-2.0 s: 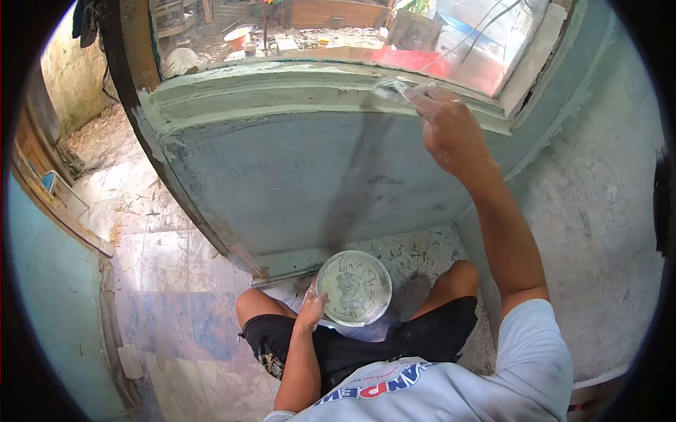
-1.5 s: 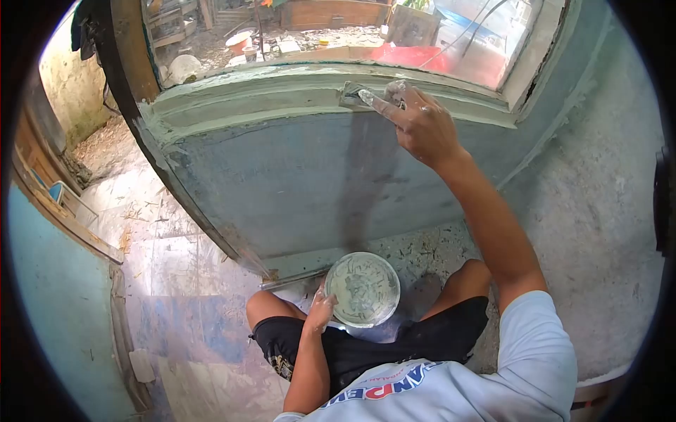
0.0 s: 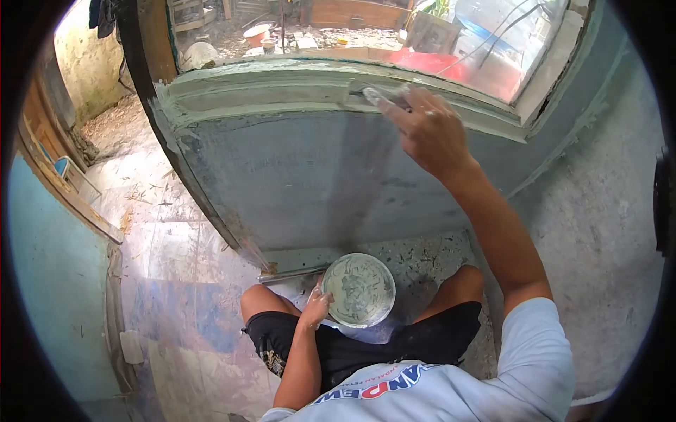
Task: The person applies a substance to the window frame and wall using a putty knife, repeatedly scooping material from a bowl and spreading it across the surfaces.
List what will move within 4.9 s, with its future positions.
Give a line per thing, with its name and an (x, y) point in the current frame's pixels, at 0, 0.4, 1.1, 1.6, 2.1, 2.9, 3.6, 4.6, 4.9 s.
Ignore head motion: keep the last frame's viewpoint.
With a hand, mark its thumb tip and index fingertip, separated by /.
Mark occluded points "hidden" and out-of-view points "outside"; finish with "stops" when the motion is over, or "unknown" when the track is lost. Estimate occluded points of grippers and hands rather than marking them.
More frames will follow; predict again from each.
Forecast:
putty knife: (384, 97) (385, 99) (365, 95) (391, 86) (350, 84) (452, 108) (455, 108) (464, 104) (440, 103)
right hand: (407, 119)/(379, 98) (406, 120)/(376, 99) (387, 114)/(354, 96) (413, 103)/(396, 87) (381, 85)/(357, 86) (470, 129)/(457, 110) (463, 106)/(466, 95) (468, 88)/(475, 89) (442, 83)/(449, 87)

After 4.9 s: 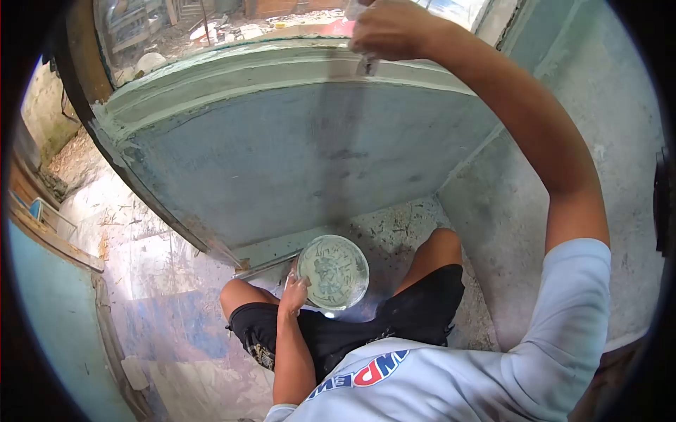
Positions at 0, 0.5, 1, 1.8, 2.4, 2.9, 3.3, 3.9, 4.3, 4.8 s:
putty knife: (368, 62) (371, 52) (360, 53) (363, 54) (379, 55) (365, 52) (358, 53) (381, 56) (382, 57) (359, 54)
right hand: (367, 41)/(376, 44) (369, 38)/(378, 42) (363, 35)/(372, 41) (374, 34)/(381, 37) (382, 40)/(388, 38) (372, 39)/(376, 37) (361, 40)/(365, 38) (372, 46)/(374, 42) (371, 53)/(374, 49) (351, 52)/(352, 48)

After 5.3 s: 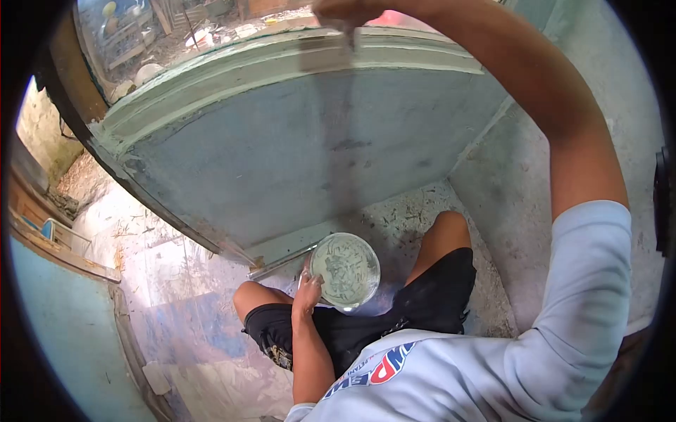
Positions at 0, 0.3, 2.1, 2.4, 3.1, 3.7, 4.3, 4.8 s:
putty knife: (350, 37) (335, 43) (417, 65) (399, 66) (360, 78) (339, 82) (309, 103) (296, 102)
left hand: (320, 276)/(308, 256) (320, 276)/(310, 256) (317, 282)/(308, 255) (317, 281)/(310, 259) (318, 277)/(311, 257) (321, 274)/(316, 254) (321, 275)/(329, 270) (324, 271)/(332, 268)
right hand: (335, 44)/(334, 37) (325, 45)/(323, 38) (426, 60)/(425, 49) (403, 86)/(388, 54) (339, 61)/(344, 53) (325, 60)/(333, 61) (297, 73)/(305, 72) (306, 72)/(316, 71)

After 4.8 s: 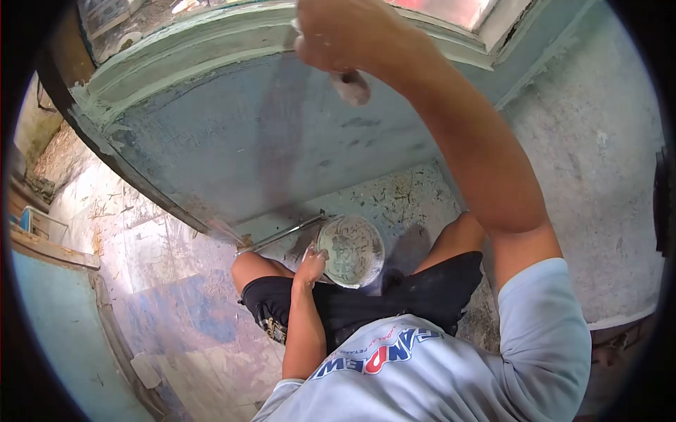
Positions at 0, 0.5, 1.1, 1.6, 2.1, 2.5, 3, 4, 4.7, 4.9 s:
putty knife: (338, 74) (410, 61) (411, 68) (414, 70) (421, 67) (416, 69) (422, 63) (429, 61) (419, 65) (371, 75)
left hand: (323, 251)/(331, 248) (325, 253)/(319, 236) (326, 252)/(319, 234) (325, 253)/(317, 232) (325, 254)/(318, 231) (324, 254)/(317, 232) (325, 253)/(319, 237) (323, 254)/(321, 235) (325, 252)/(319, 231) (324, 251)/(325, 240)
right hand: (357, 44)/(364, 45) (395, 36)/(402, 34) (399, 42)/(405, 41) (404, 45)/(408, 45) (405, 42)/(406, 37) (407, 41)/(408, 39) (414, 42)/(411, 40) (412, 39)/(417, 39) (404, 39)/(412, 38) (362, 40)/(372, 42)

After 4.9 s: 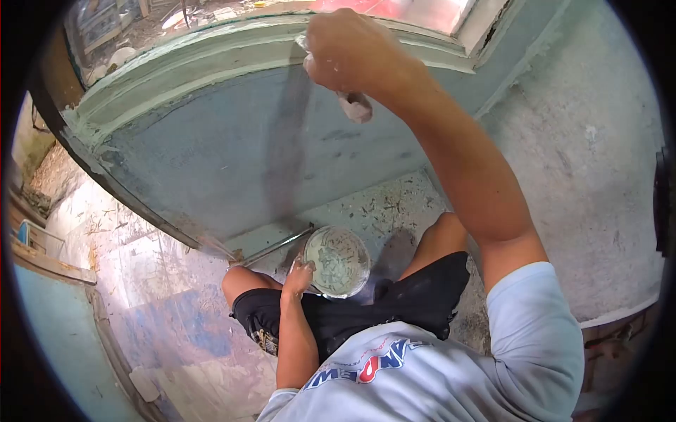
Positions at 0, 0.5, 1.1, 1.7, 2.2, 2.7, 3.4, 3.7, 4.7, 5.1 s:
putty knife: (339, 89) (344, 88) (368, 77) (373, 73) (365, 77) (352, 82) (350, 84) (379, 84) (306, 46) (367, 44)
left hand: (311, 264)/(313, 252) (313, 267)/(305, 242) (315, 266)/(307, 244) (313, 265)/(306, 243) (311, 267)/(303, 243) (313, 266)/(306, 245) (311, 269)/(306, 249) (312, 269)/(320, 264) (304, 276)/(294, 254) (307, 275)/(294, 256)
right hand: (328, 54)/(339, 55) (333, 55)/(343, 57) (356, 54)/(365, 56) (358, 51)/(367, 54) (354, 53)/(361, 53) (340, 56)/(347, 55) (346, 54)/(354, 57) (372, 59)/(381, 62) (315, 52)/(307, 28) (369, 54)/(365, 30)

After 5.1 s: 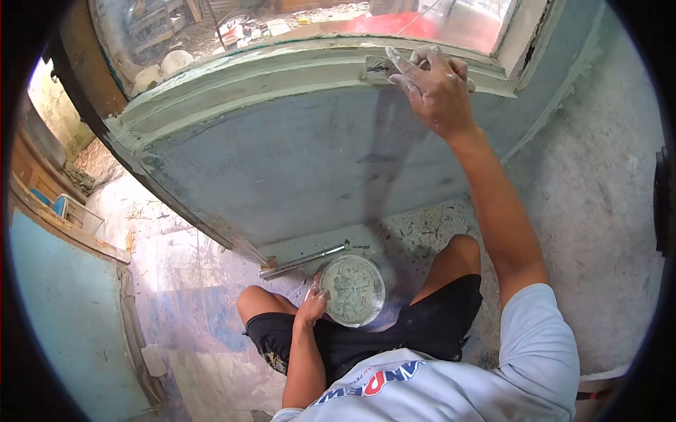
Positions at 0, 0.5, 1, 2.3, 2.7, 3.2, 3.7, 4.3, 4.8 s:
putty knife: (391, 70) (390, 72) (393, 70) (307, 80) (436, 72) (317, 73) (391, 51) (340, 59) (300, 66)
right hand: (394, 80)/(388, 54) (394, 80)/(385, 55) (399, 75)/(390, 55) (334, 100)/(305, 45) (443, 86)/(430, 36) (345, 93)/(320, 37) (396, 78)/(379, 20) (348, 83)/(328, 22) (318, 88)/(284, 26)

